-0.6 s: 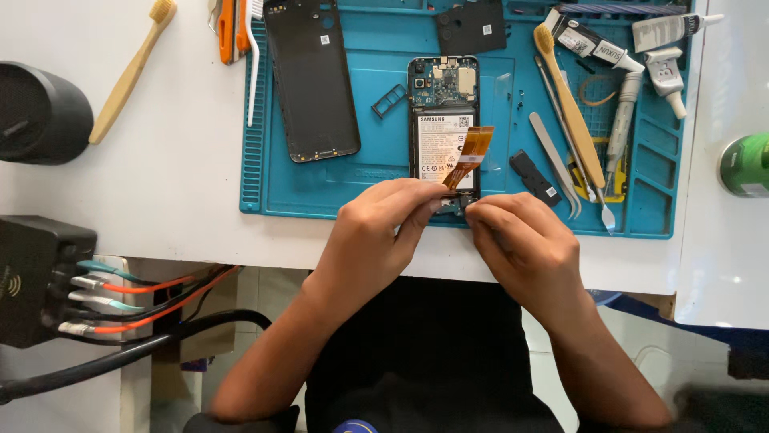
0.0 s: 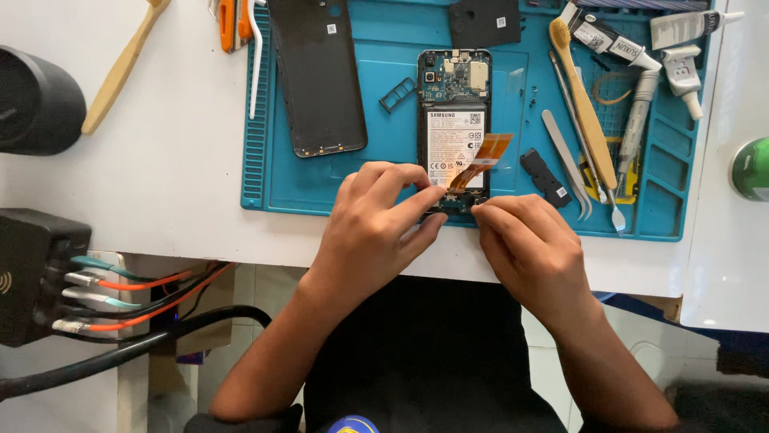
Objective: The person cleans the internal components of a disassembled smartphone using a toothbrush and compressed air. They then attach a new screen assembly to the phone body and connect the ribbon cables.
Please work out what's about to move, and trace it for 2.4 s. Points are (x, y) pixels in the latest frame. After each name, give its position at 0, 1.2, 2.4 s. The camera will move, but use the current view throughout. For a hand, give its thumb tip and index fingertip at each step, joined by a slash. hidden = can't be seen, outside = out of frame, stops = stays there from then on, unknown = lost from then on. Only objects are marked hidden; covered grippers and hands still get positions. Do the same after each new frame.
right hand: (487, 212)/(476, 220) (491, 213)/(478, 220) (497, 218)/(494, 212)

